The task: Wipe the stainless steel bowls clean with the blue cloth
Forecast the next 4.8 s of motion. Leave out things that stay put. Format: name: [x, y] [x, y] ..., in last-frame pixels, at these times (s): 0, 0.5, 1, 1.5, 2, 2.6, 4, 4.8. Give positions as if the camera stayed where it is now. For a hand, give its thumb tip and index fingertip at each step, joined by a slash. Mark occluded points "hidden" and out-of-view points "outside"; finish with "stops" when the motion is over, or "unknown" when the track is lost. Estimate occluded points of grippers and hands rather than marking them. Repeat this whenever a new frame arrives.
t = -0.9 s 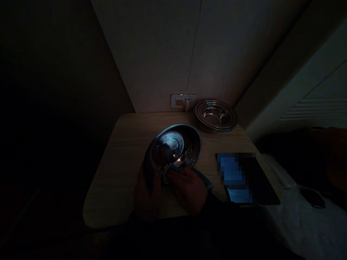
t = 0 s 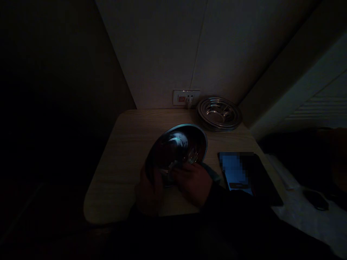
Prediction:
blue cloth: [187, 168] [181, 169] [195, 167] [197, 167] [193, 169] [182, 173] [197, 167] [180, 172]
left hand: [154, 169]/[146, 163] [154, 169]/[149, 164] [155, 168]/[150, 164] [156, 168]/[151, 162] [155, 168]/[150, 162] [153, 168]/[146, 163] [158, 169]/[153, 160] [157, 169]/[154, 161]
right hand: [175, 179]/[171, 176] [173, 181]/[168, 176] [181, 179]/[177, 177] [183, 179]/[177, 177] [181, 181]/[175, 177] [174, 188]/[167, 181] [184, 179]/[177, 176] [178, 183]/[170, 180]

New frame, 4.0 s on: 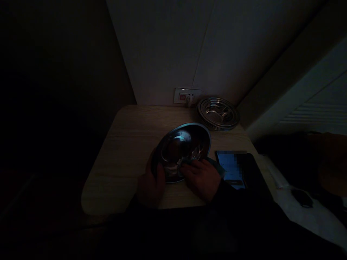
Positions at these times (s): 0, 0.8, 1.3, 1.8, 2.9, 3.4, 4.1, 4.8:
blue cloth: [195, 163] [179, 167] [171, 168] [184, 169] [195, 170] [183, 170] [184, 171] [196, 171]
right hand: [182, 175]/[175, 172] [177, 178]/[168, 175] [172, 180]/[165, 176] [178, 181]/[170, 177] [182, 183]/[177, 179] [175, 184]/[171, 180] [175, 184]/[171, 181] [187, 184]/[180, 179]

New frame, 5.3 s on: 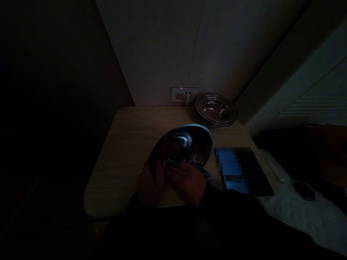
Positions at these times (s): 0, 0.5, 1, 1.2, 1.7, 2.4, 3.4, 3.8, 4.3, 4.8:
blue cloth: [181, 165] [176, 165] [186, 165] [181, 166] [176, 167] [184, 166] [178, 165] [174, 168] [192, 162] [198, 157]
right hand: [173, 179]/[165, 173] [170, 178]/[164, 173] [177, 178]/[171, 175] [175, 179]/[169, 176] [174, 181]/[167, 177] [177, 179]/[169, 174] [174, 176]/[163, 168] [169, 179]/[157, 172] [179, 173]/[173, 168] [184, 168]/[178, 163]

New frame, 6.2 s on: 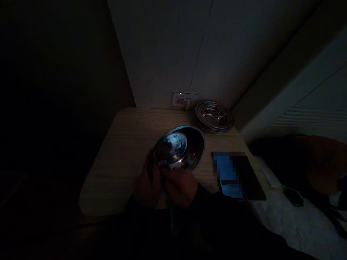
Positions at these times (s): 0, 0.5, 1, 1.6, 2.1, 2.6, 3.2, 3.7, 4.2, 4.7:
stainless steel bowl: [176, 152] [174, 153] [176, 155] [174, 155] [173, 154] [171, 155] [172, 153] [170, 154] [172, 157] [175, 166]
blue cloth: [169, 179] [168, 178] [180, 172] [185, 168] [179, 169] [180, 168] [169, 173] [203, 170] [220, 185] [234, 209]
left hand: [155, 165]/[152, 155] [152, 166]/[149, 158] [153, 165]/[149, 157] [153, 165]/[149, 156] [160, 166]/[149, 157] [153, 169]/[146, 163] [153, 169]/[147, 160] [153, 169]/[150, 164] [162, 167]/[159, 164] [182, 197]/[163, 170]
right hand: [168, 181]/[159, 174] [173, 183]/[164, 177] [177, 181]/[168, 174] [183, 178]/[175, 171] [177, 178]/[170, 172] [179, 175]/[172, 170] [168, 185]/[160, 178] [197, 156]/[189, 148] [219, 150]/[211, 142] [228, 162]/[215, 146]

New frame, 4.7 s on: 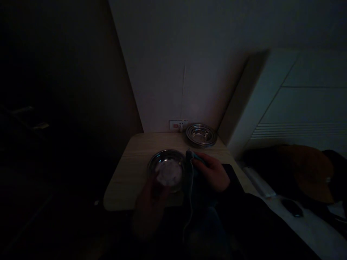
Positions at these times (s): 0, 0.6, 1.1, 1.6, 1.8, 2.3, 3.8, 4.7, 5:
stainless steel bowl: [168, 170] [168, 170] [168, 170] [168, 170] [168, 170] [171, 174] [171, 179] [175, 174] [174, 175]
blue cloth: [197, 189] [172, 199] [179, 223] [179, 193] [183, 187] [166, 173] [162, 164] [167, 190] [170, 187]
left hand: [167, 184]/[159, 172] [164, 192]/[166, 186] [172, 216]/[167, 193] unknown
right hand: [191, 160]/[188, 153] [184, 206]/[181, 175] [184, 205]/[177, 201] [179, 208]/[177, 183] [188, 188]/[181, 174] [168, 173]/[163, 164] [161, 165]/[158, 161] [163, 200]/[161, 192] [161, 195]/[159, 190]

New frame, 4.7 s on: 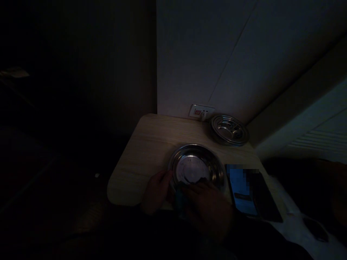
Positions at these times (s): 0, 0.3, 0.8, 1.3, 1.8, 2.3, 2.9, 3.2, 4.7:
stainless steel bowl: [196, 173] [195, 174] [191, 170] [190, 172] [191, 174] [191, 177] [190, 174] [187, 172] [189, 175]
blue cloth: [189, 194] [191, 189] [189, 184] [190, 185] [194, 187] [195, 187] [195, 186] stops
left hand: [172, 170]/[175, 178] [171, 169]/[171, 177] [166, 169]/[167, 164] [166, 169]/[167, 164] [167, 167]/[168, 162] [172, 162]/[173, 159] [166, 169]/[166, 165] [164, 165]/[166, 159] [171, 156]/[173, 158]
right hand: [185, 207]/[179, 194] [180, 198]/[176, 189] [177, 201]/[174, 188] [176, 202]/[172, 188] [182, 208]/[177, 194] [178, 209]/[175, 196] [176, 202]/[173, 195] [176, 202]/[171, 192] [175, 206]/[171, 195]

